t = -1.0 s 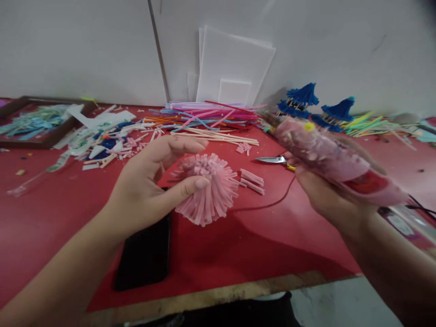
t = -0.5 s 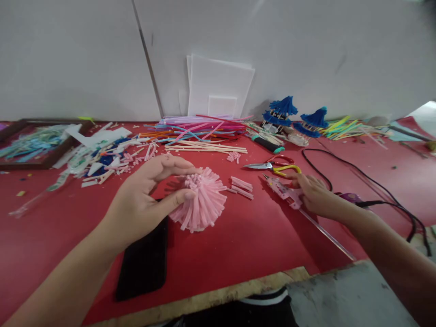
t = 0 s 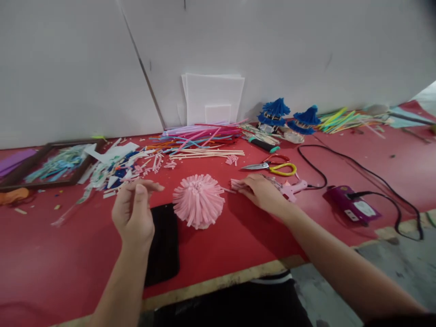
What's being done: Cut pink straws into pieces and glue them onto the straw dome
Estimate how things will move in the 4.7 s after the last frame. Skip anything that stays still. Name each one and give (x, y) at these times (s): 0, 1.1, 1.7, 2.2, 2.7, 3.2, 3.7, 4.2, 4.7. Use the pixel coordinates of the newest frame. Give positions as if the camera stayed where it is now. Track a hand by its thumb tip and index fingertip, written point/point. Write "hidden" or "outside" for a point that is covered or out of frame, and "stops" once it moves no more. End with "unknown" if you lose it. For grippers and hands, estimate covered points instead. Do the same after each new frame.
short pink straw piece: (236, 183) (209, 161) (214, 163) (204, 190) (206, 196) (207, 201) (209, 204) stops
left hand: (144, 187)/(155, 185) (208, 164)/(205, 159) (191, 162)/(191, 167) (185, 182)/(190, 189) (183, 168)/(183, 151) (199, 191)/(195, 175) (207, 196)/(203, 177) (212, 197)/(203, 177) (211, 198)/(197, 172)
right hand: (239, 189)/(239, 188) (208, 161)/(211, 171) (197, 171)/(199, 168) (216, 204)/(213, 205) unknown

